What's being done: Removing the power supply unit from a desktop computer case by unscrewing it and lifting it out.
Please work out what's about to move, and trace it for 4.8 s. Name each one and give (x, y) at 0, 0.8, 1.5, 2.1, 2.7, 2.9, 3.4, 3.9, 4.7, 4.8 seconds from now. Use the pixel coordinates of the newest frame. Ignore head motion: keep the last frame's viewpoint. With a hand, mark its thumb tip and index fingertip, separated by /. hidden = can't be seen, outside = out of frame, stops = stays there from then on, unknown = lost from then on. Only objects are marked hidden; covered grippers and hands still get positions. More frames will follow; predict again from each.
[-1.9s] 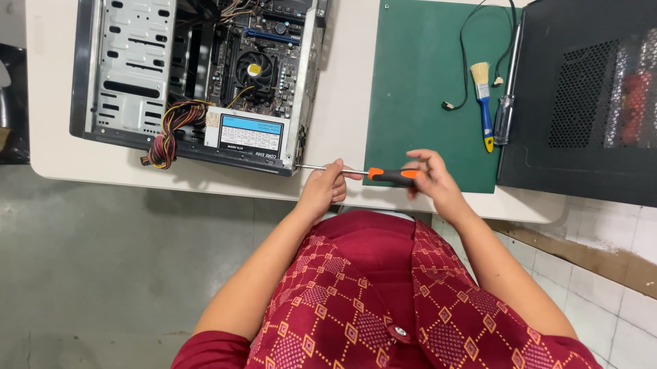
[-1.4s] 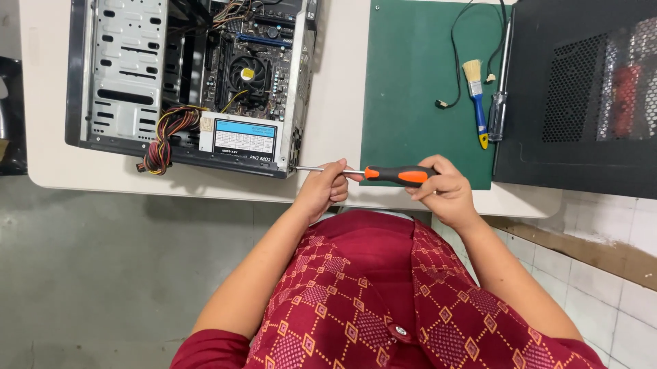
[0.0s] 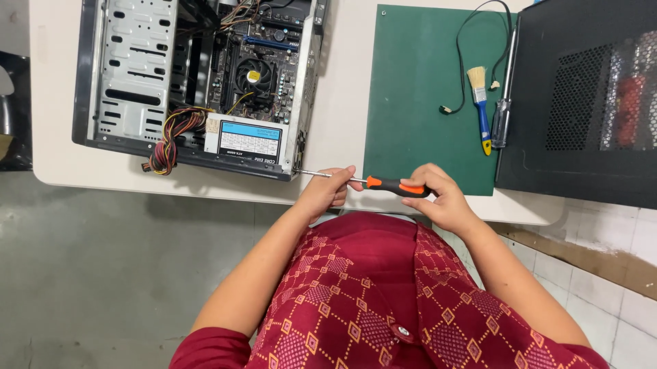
orange and black screwdriver: (370, 181) (369, 178) (371, 175) (370, 168) (369, 173) (370, 169) (370, 176) stops
left hand: (355, 169)/(361, 186) (356, 169)/(363, 180) (353, 169)/(358, 181) (349, 165)/(358, 169) (345, 162)/(355, 175) (345, 162)/(355, 174) (348, 168)/(355, 176) (346, 167)/(356, 179) (345, 162)/(354, 174) (344, 164)/(352, 174)
right hand: (404, 199)/(404, 183) (417, 173)/(405, 164) (406, 184)/(405, 172) (418, 158)/(403, 160) (407, 182)/(407, 165) (409, 167)/(401, 167) (407, 162)/(396, 169) (408, 161)/(396, 168) (413, 166)/(407, 162) (414, 155)/(402, 169)

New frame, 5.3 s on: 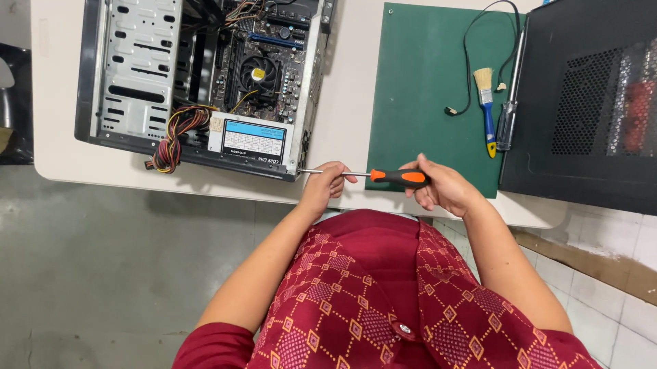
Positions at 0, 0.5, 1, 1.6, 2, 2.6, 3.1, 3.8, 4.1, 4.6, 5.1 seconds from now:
orange and black screwdriver: (372, 175) (373, 168) (372, 171) (386, 163) (407, 157) (404, 156) (404, 146) (351, 153) stops
small silver screw: hidden hidden hidden (320, 150) (345, 139) (344, 149) hidden hidden hidden hidden hidden
left hand: (344, 167)/(356, 178) (344, 167)/(356, 170) (345, 164)/(355, 174) (360, 174)/(370, 167) (335, 129)/(362, 125) (340, 131)/(354, 125) (336, 153)/(345, 149) (343, 167)/(351, 161) (346, 163)/(352, 158) (384, 167)/(397, 163) (387, 169)/(395, 164)
right hand: (420, 157)/(405, 166) (421, 159)/(408, 160) (410, 170)/(401, 162) (426, 165)/(413, 161) (449, 163)/(435, 157) (443, 165)/(431, 159) (427, 171)/(428, 161) (368, 175)/(370, 163) (366, 170)/(366, 161) (383, 142)/(368, 148) (380, 148)/(371, 152)

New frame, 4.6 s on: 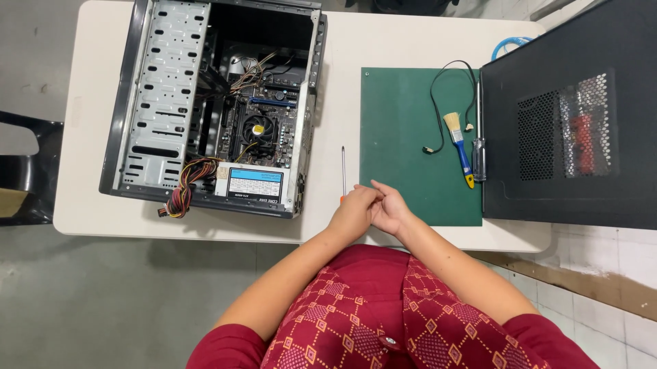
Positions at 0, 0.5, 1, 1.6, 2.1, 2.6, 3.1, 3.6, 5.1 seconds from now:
gray power supply with wires: (254, 183) (254, 183) (254, 183) (254, 183) (254, 183) (254, 183) (254, 183) (250, 179) (243, 163)
left hand: (373, 203)/(385, 198) (376, 204)/(382, 199) (378, 217)/(385, 195) (297, 183)/(305, 170) (293, 178)/(295, 168) (293, 176)/(294, 164) (292, 179)/(290, 164) (207, 184)/(205, 154) (208, 188)/(218, 139)
right hand: (370, 180)/(357, 186) (369, 186)/(361, 190) (368, 192)/(366, 197) (404, 117)/(400, 118) (372, 93)/(369, 91) (374, 89)/(370, 92) (379, 55)/(371, 55) (218, 186)/(221, 155) (257, 101)/(247, 110)

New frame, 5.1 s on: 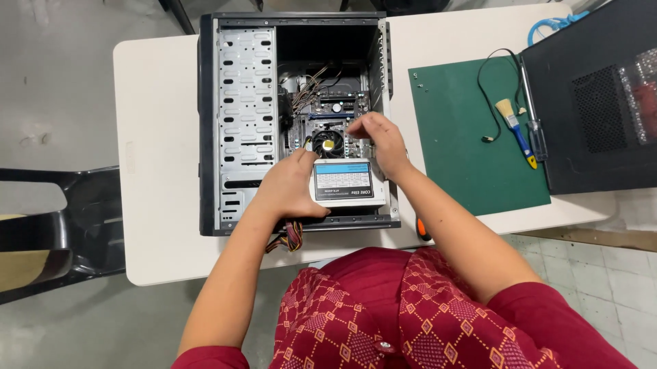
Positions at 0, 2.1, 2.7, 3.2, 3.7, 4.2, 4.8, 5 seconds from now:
gray power supply with wires: (346, 182) outside (630, 51) (491, 102) (493, 108) (490, 125) (494, 132) (495, 132)
clear-handled long screwdriver: (533, 117) hidden hidden hidden hidden (519, 88) (527, 86) (532, 84)
left hand: (322, 214)/(317, 162) (471, 88)/(482, 75) (531, 86)/(529, 82) (467, 113)/(441, 108) (481, 113)/(437, 113) (477, 138)/(435, 129) (483, 155)/(446, 134) (483, 154)/(449, 135)
right hand: (364, 117)/(348, 128) outside (649, 90)/outside (515, 123)/(510, 68) (528, 65)/(529, 55) (508, 101)/(508, 99) (490, 92)/(507, 93) (486, 94)/(507, 85)

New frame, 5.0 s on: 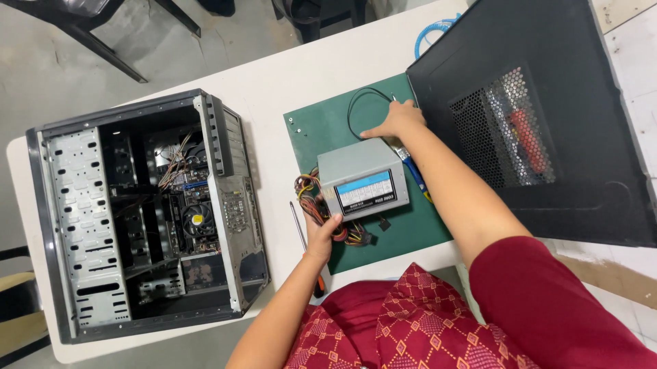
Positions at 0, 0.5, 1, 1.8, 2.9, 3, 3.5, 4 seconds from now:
gray power supply with wires: (362, 182) (366, 195) (361, 173) (386, 93) (397, 90) stops
blue-handled paintbrush: (410, 166) (410, 166) (423, 215) (426, 164) (397, 225) (391, 232) (332, 239) (290, 228)
clear-handled long screwdriver: (403, 118) (405, 139) (432, 199) (430, 159) (405, 215) (398, 218) (349, 223) (309, 205)
thin black cable: (370, 111) (385, 112) (430, 143) (448, 86) (421, 157) (402, 166) (484, 102) (436, 146)
left hand: (343, 213)/(317, 190) (353, 232)/(331, 212) (338, 178)/(322, 172) (365, 97)/(350, 112) (420, 245)/(400, 196) (412, 240)/(404, 222) (362, 235)/(347, 222) (310, 230)/(297, 216)
right hand: (357, 135)/(393, 113) (383, 133)/(390, 127) (417, 163)/(402, 147) (428, 114)/(421, 83) (403, 178)/(398, 172) (391, 189)/(387, 185) (462, 106)/(474, 84) (433, 121)/(444, 88)

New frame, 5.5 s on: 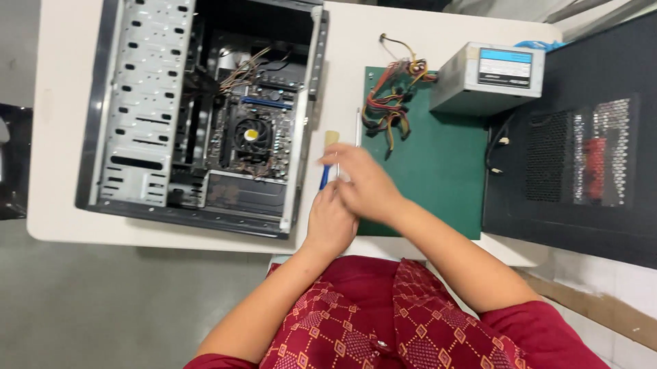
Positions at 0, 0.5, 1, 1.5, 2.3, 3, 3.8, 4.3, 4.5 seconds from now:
orange and black screwdriver: (342, 218) (342, 218) (342, 218) hidden hidden hidden hidden (351, 183) (361, 151)
open desktop computer case: (203, 113) (172, 107) (165, 140) (200, 150) stops
blue-handled paintbrush: (327, 164) (324, 165) (341, 149) hidden hidden hidden hidden hidden hidden
left hand: (351, 201)/(351, 189) (230, 198)/(227, 171) (146, 254)/(160, 241) (134, 256)/(149, 253) (178, 153)/(180, 148) (177, 161)/(177, 155) (178, 163)/(182, 156) (183, 159)/(187, 152) (196, 135)/(206, 134)
right hand: (343, 183)/(318, 166) (305, 199)/(308, 176) (329, 179)/(338, 163) (350, 177)/(352, 162) (245, 180)/(250, 175) (277, 139)/(272, 128) (346, 208)/(351, 207) (350, 199)/(359, 193) (370, 163)/(385, 158)

